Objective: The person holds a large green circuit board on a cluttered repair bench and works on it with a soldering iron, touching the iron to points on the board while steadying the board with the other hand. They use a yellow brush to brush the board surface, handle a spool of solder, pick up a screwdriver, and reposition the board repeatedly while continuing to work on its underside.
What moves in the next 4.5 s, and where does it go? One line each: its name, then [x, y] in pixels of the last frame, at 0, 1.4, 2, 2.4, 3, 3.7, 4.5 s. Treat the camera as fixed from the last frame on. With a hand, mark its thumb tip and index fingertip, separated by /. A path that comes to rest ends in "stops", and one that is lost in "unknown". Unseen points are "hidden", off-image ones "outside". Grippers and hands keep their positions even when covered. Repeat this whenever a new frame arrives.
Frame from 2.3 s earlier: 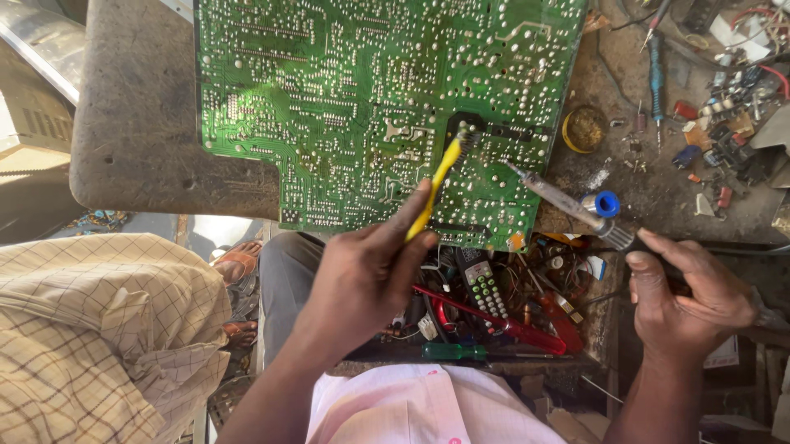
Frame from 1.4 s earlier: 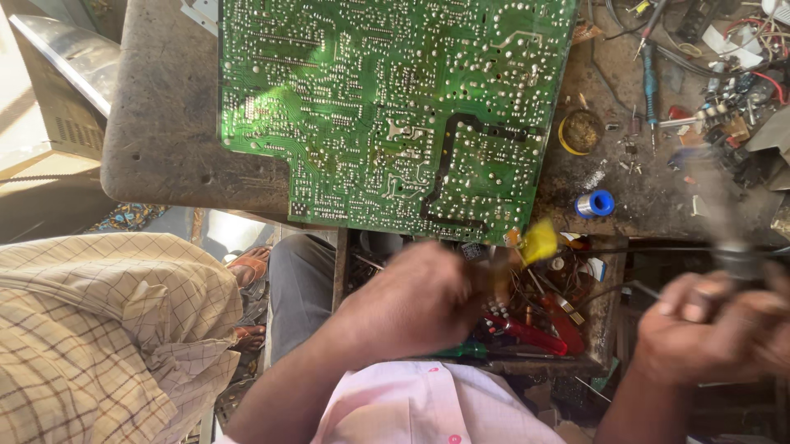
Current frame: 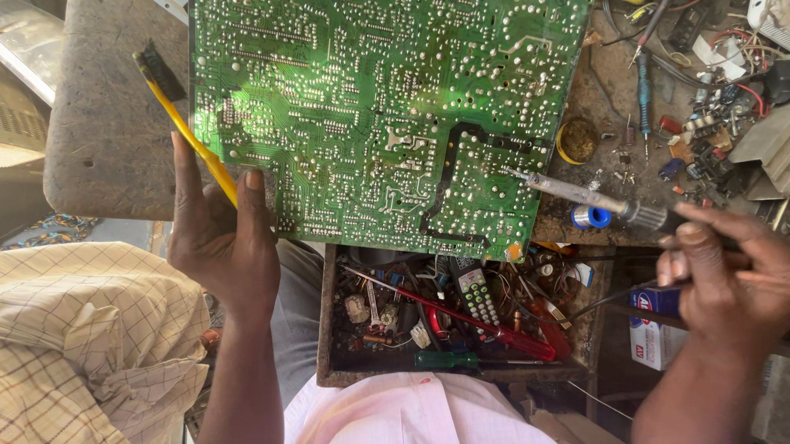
large green circuit board: [385, 109] [386, 109] [387, 110] [407, 115] stops
yellow toothbrush: [204, 150] [208, 153] [213, 156] [233, 157] [483, 174] [514, 259] [227, 177]
soldering iron with black handle: [636, 213] [653, 115] [650, 174] [630, 206] [623, 206] [626, 214] [628, 222]
left hand: [249, 172]/[177, 145] [262, 168]/[180, 143] [259, 169]/[179, 142] [257, 175]/[199, 138] [476, 237]/[469, 171] [470, 277]/[504, 246] [250, 208]/[209, 163]
right hand: [689, 229]/[686, 223] [698, 94]/[680, 85] [694, 182]/[687, 158] [662, 223]/[667, 198] [650, 218]/[657, 196] [751, 259]/[746, 259] [673, 232]/[662, 228]

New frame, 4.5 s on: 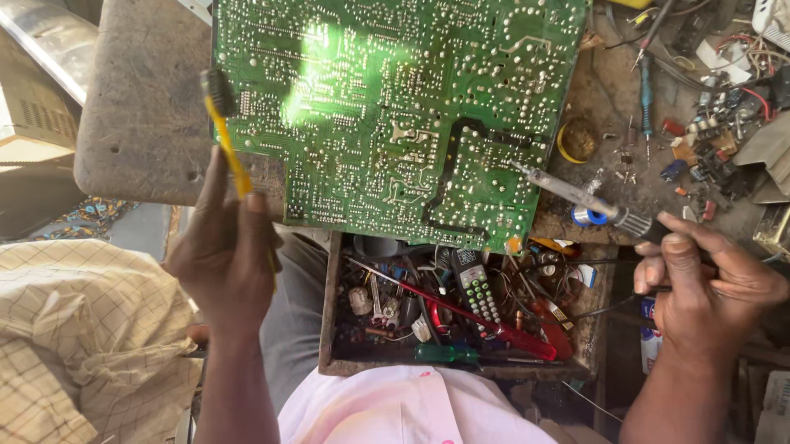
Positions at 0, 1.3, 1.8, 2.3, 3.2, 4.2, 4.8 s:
yellow toothbrush: [237, 166] [239, 224] [265, 207] outside [143, 272] [166, 240] [100, 107]
soldering iron with black handle: [630, 222] hidden hidden hidden [730, 234] hidden [707, 206]
left hand: [257, 197]/[220, 153] [242, 250]/[239, 228] [271, 228]/[249, 176] unknown
right hand: [674, 232]/[663, 228] [746, 247]/[751, 238] unknown

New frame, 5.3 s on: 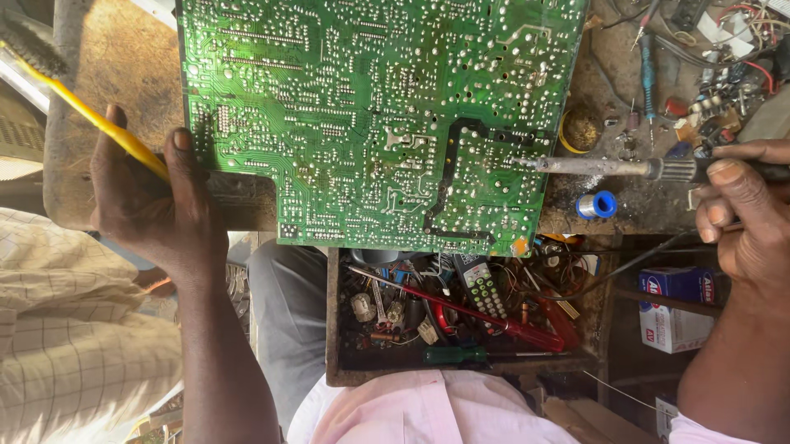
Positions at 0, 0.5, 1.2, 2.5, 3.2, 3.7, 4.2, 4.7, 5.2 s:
yellow toothbrush: [114, 131] [117, 133] [122, 131] [484, 163] [490, 166] [494, 174] [278, 226] [235, 238] [234, 235]
soldering iron with black handle: [667, 169] [662, 168] [665, 149] [632, 182] [623, 185] [751, 172] [647, 187] [644, 187] [650, 172]
left hand: [171, 135]/[115, 116] [178, 131]/[123, 117] [188, 136]/[128, 118] [474, 232]/[473, 162] [467, 243]/[478, 168] [499, 250]/[499, 248] [291, 245]/[266, 203] [281, 242]/[207, 202] [278, 237]/[210, 196]
right hand: [723, 165]/[726, 152] [717, 161]/[717, 157] [701, 141]/[690, 138] [664, 181]/[673, 169] [667, 187]/[673, 181] [781, 228]/[769, 237] [702, 187]/[704, 182] [697, 187]/[699, 182] [699, 170]/[707, 160]

